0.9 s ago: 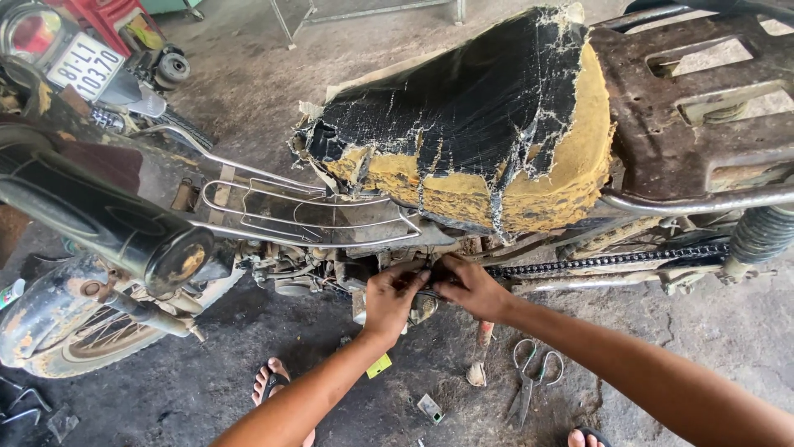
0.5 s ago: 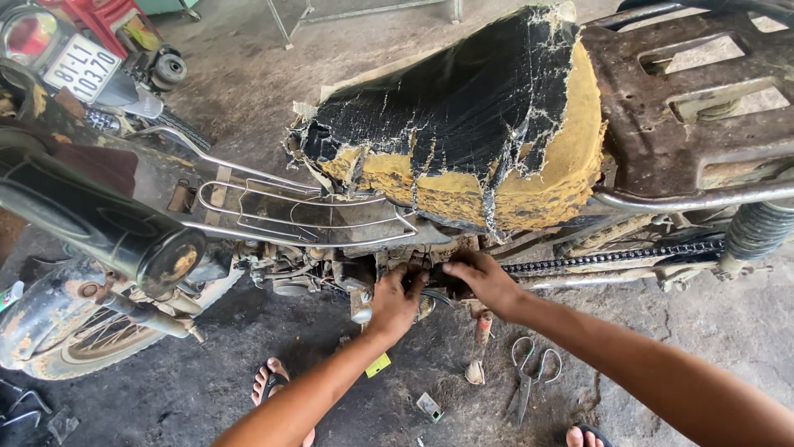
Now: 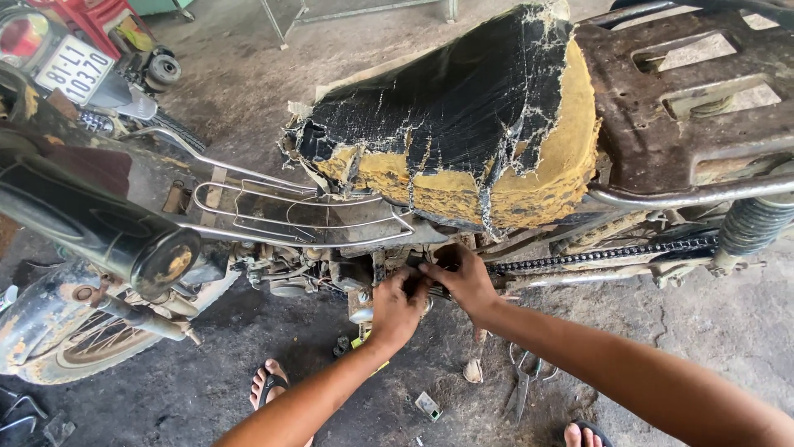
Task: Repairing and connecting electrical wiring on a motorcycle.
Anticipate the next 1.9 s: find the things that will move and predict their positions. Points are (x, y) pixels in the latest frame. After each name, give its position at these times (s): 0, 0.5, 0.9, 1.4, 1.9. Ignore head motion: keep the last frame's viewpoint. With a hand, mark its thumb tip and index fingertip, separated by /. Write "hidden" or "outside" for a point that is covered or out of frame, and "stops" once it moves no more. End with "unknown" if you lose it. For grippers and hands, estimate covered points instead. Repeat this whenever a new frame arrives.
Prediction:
black electrical tape roll: (428, 260) (430, 266) (413, 269) (424, 421) hidden
left hand: (423, 282)/(420, 280) (420, 273)/(421, 265) (422, 275)/(424, 268) (424, 262)/(426, 266) (412, 270)/(415, 277)
right hand: (426, 269)/(431, 260) (433, 278)/(429, 271) (429, 286)/(435, 276) (418, 426)/(422, 406) (469, 424)/(474, 401)

